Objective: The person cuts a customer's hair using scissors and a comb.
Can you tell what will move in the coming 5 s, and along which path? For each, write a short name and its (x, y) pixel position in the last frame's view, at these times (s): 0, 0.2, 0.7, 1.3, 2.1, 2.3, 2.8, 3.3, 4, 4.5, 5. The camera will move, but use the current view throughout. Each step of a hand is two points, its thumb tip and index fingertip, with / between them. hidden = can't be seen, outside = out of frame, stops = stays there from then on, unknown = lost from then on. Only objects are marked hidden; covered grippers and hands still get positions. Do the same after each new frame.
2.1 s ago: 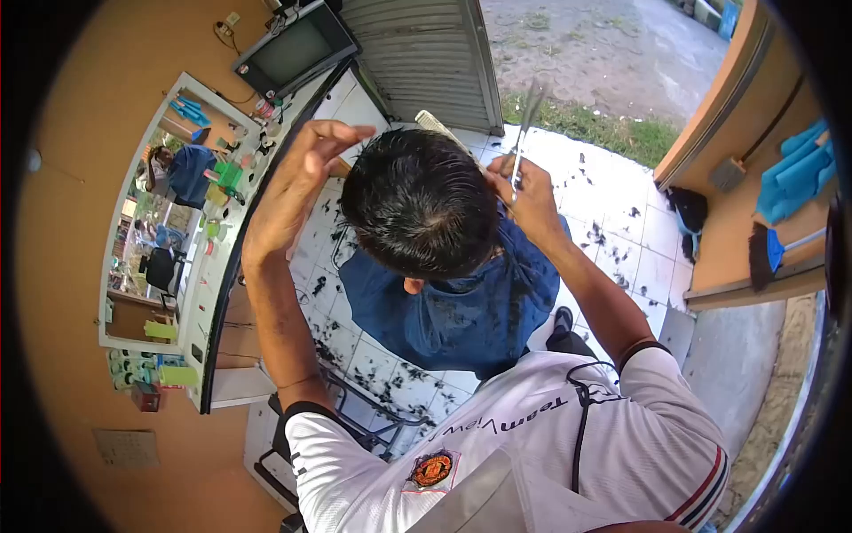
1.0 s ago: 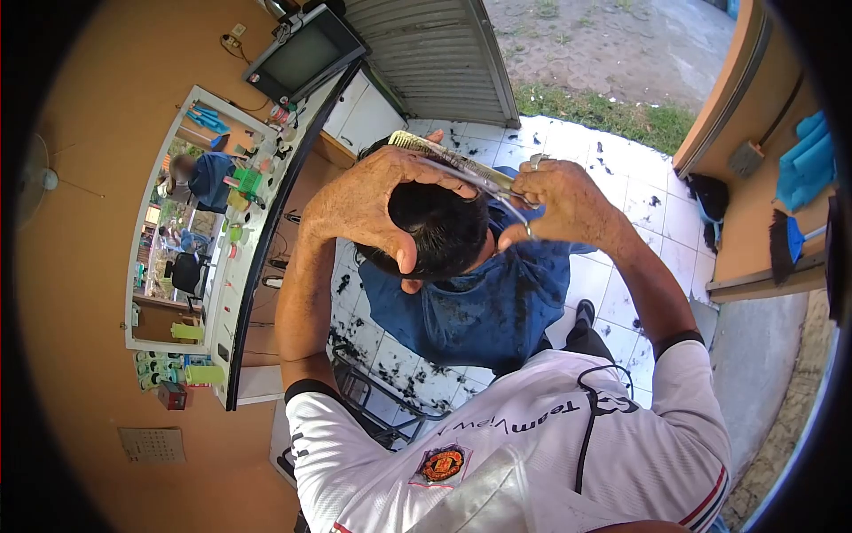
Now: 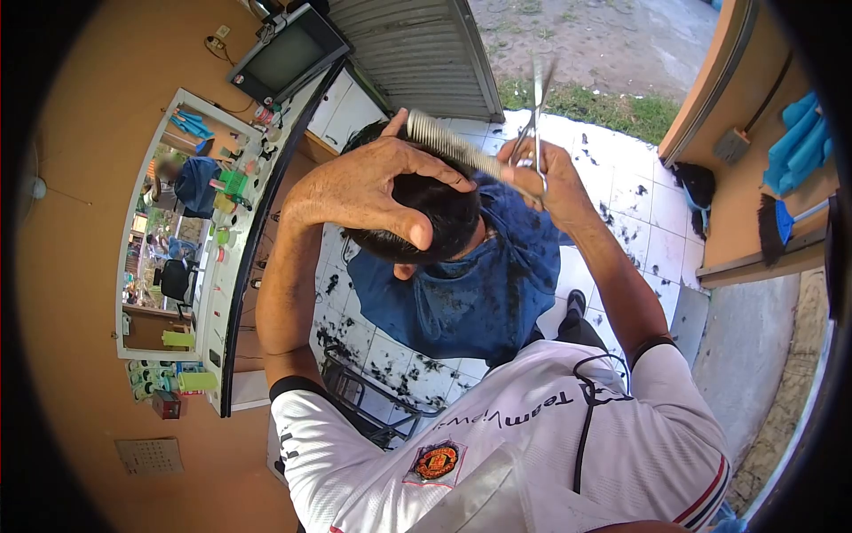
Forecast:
cream comb: (459, 151) (451, 149) (445, 146) (417, 120) (412, 152) (411, 148) (420, 103) (452, 165) (392, 162) (428, 137) (441, 92)
metal scissors: (537, 127) (498, 145) (479, 173) (495, 95) (499, 112) (478, 168) (499, 64) (482, 104) (488, 122) (476, 99) (463, 94)
left hand: (417, 263)/(455, 191) (381, 270)/(462, 183) (381, 279)/(455, 185) (262, 153)/(355, 101) (354, 306)/(445, 182) (372, 308)/(443, 183) (396, 213)/(447, 175) (269, 292)/(367, 214) (350, 312)/(424, 181) (345, 306)/(420, 175) (242, 359)/(244, 238)
right hand: (498, 185)/(497, 176) (476, 171)/(489, 144) (500, 232)/(519, 203) (467, 144)/(473, 129) (490, 174)/(503, 140) (505, 230)/(516, 179) (460, 110)/(468, 98) (479, 176)/(481, 149) (511, 185)/(520, 150) (471, 161)/(472, 142) (490, 101)/(495, 93)

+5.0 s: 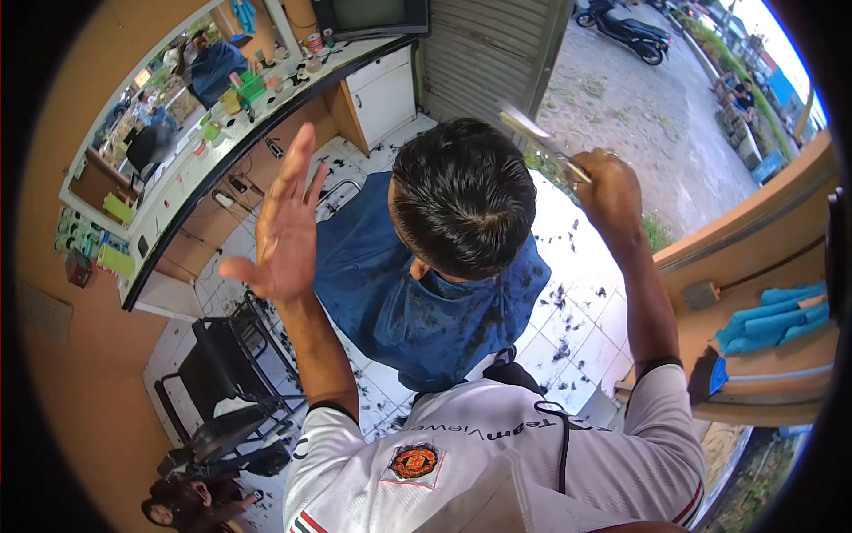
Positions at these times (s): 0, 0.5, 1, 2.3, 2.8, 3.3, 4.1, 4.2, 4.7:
cream comb: (535, 135) (550, 249) (437, 258) (575, 105) (341, 153) (401, 158) (394, 117) (392, 125) (331, 231)
metal scissors: (552, 149) (586, 213) (586, 178) (475, 56) (338, 99) (346, 140) (373, 138) (382, 151) (292, 172)
left hand: (217, 287)/(291, 151) (610, 301)/(578, 258) (459, 304)/(427, 299) (583, 104)/(573, 97) (558, 139)/(441, 241) (516, 136)/(430, 188) (536, 127)/(398, 141) (538, 135)/(399, 145) (435, 89)/(394, 150)
right hand: (571, 169)/(577, 165) (601, 280)/(569, 277) (585, 236)/(576, 215) (517, 91)/(486, 98) (369, 128)/(354, 136) (402, 134)/(391, 154) (415, 123)/(375, 129) (421, 129)/(381, 134) (352, 196)/(347, 203)

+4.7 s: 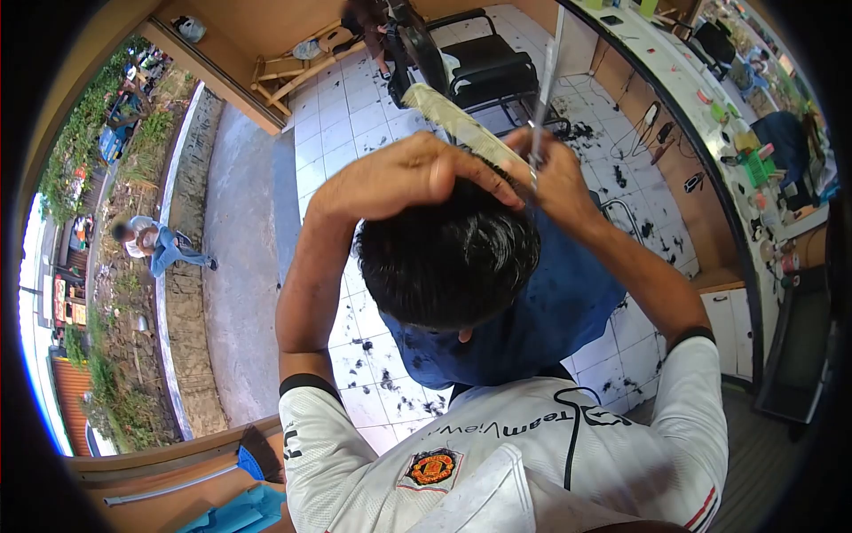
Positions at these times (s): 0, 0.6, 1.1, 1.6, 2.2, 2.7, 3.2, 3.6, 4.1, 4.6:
cream comb: (469, 133) (482, 191) (489, 179) (478, 176) (446, 123) (471, 191) (449, 182) (448, 178) (447, 170) (466, 170)
metal scissors: (543, 107) (534, 125) (537, 110) (554, 179) (520, 98) (519, 114) (549, 126) (544, 167) (518, 132) (493, 115)
left hand: (446, 180)/(507, 196) (322, 279)/(461, 220) (336, 327)/(486, 199) (364, 338)/(490, 200) (387, 207)/(496, 187) (278, 266)/(419, 224) (327, 320)/(464, 194) (354, 335)/(463, 199) (340, 303)/(466, 200) (254, 262)/(366, 216)
right hand: (506, 164)/(508, 163) (538, 190)/(540, 191) (544, 190)/(543, 138) (581, 240)/(593, 187) (493, 140)/(491, 125) (521, 182)/(528, 165) (533, 192)/(540, 148) (581, 228)/(595, 169) (517, 189)/(517, 154) (500, 166)/(499, 143)

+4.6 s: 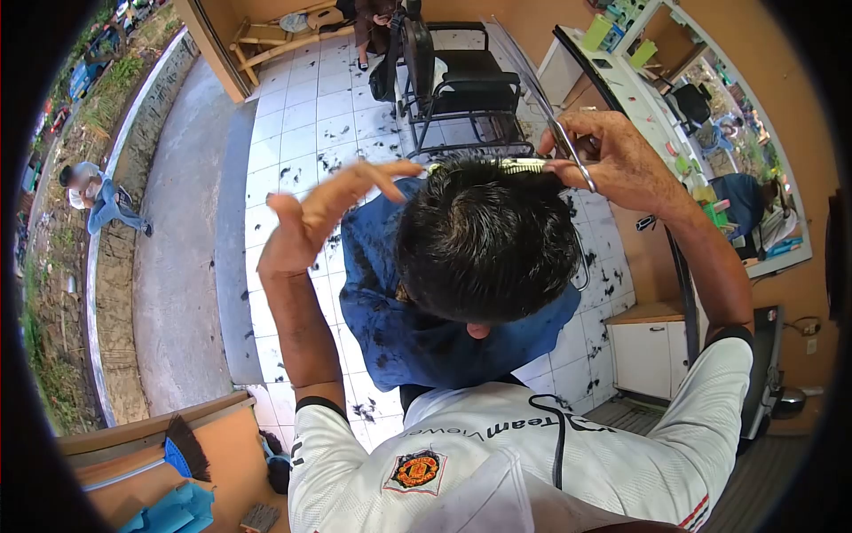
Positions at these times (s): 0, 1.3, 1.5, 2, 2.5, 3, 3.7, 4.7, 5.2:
cream comb: (513, 165) (465, 161) (470, 162) (477, 163) (475, 149) (464, 165) (466, 146) (586, 172) (602, 205)
metal scissors: (554, 123) (527, 169) (553, 125) (505, 96) (533, 106) (522, 170) (534, 123) (650, 171) (590, 239)
left hand: (263, 211)/(402, 187) (382, 339)/(491, 195) (401, 324)/(498, 194) (225, 232)/(350, 177) (361, 327)/(479, 185) (348, 343)/(471, 191) (290, 309)/(466, 196) (542, 270)/(574, 224) (480, 295)/(574, 220)
right hand: (550, 170)/(548, 149) (568, 211)/(585, 174) (544, 179)/(544, 147) (520, 156)/(521, 139) (526, 151)/(528, 124) (574, 234)/(574, 168) (515, 165)/(516, 146) (614, 220)/(603, 213) (586, 292)/(609, 258)

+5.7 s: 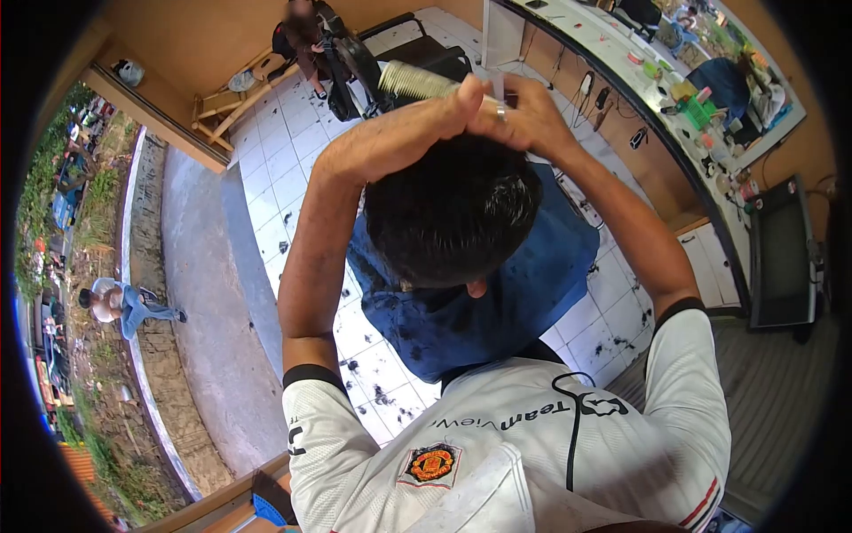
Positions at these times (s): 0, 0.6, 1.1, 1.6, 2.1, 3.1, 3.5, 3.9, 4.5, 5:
cream comb: (433, 87) (475, 153) (465, 137) (457, 134) (477, 149) (428, 164) (460, 76) (477, 192) (457, 175) (453, 183)
metal scissors: (498, 87) (525, 89) (561, 113) (525, 103) (533, 112) (519, 170) (528, 66) (550, 155) (520, 145) (536, 181)
left hand: (470, 90)/(517, 140) (353, 283)/(478, 169) (330, 284)/(480, 160) (336, 282)/(474, 165) (225, 221)/(341, 176) (315, 324)/(454, 183) (318, 289)/(466, 180) (240, 273)/(332, 213) (344, 356)/(470, 211) (350, 354)/(463, 220)
right hand: (490, 99)/(489, 90) (532, 155)/(530, 150) (553, 173)/(564, 134) (515, 152)/(517, 135) (526, 168)/(528, 142) (549, 234)/(564, 172) (489, 136)/(499, 106) (528, 211)/(531, 177) (509, 183)/(510, 143) (577, 233)/(579, 184)

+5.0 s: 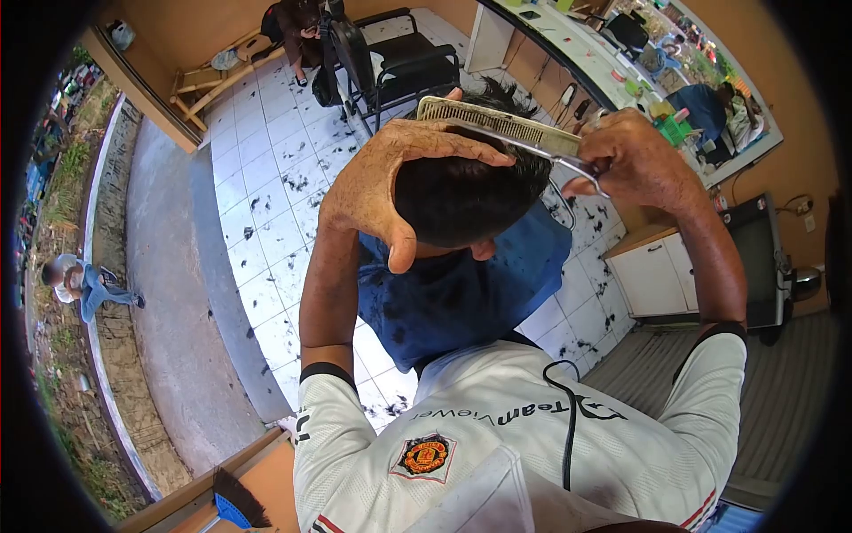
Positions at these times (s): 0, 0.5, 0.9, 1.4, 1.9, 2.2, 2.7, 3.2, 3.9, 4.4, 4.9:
cream comb: (499, 125) (446, 89) (544, 279) (483, 111) (564, 158) (498, 113) (567, 184) (563, 210) (616, 189) (600, 182) (343, 109)
metal scissors: (546, 155) (516, 68) (605, 185) (624, 161) (573, 134) (566, 127) (623, 161) (670, 224) (714, 208) hidden hidden
spray bottle with purple trigger: hidden hidden hidden hidden hidden hidden hidden (696, 193) (700, 193) (697, 209) (646, 170)
left hand: (366, 303)/(495, 168) (283, 53)/(418, 30) (575, 322)/(536, 206) (475, 168)/(443, 140) (558, 159)/(545, 141) (489, 113)/(481, 102) (567, 215)/(566, 181) (555, 210)/(554, 209) (619, 198)/(616, 194) (611, 207)/(603, 193) (302, 118)/(288, 118)
right hand: (582, 203)/(585, 160) (493, 86)/(496, 68) (572, 256)/(574, 231) (597, 234)/(579, 208) (565, 171)/(566, 172) (561, 160)/(560, 162) (603, 181)/(606, 169) (664, 220)/(665, 229) (695, 200)/(707, 203) (696, 198)/(704, 195) (651, 159)/(646, 138)

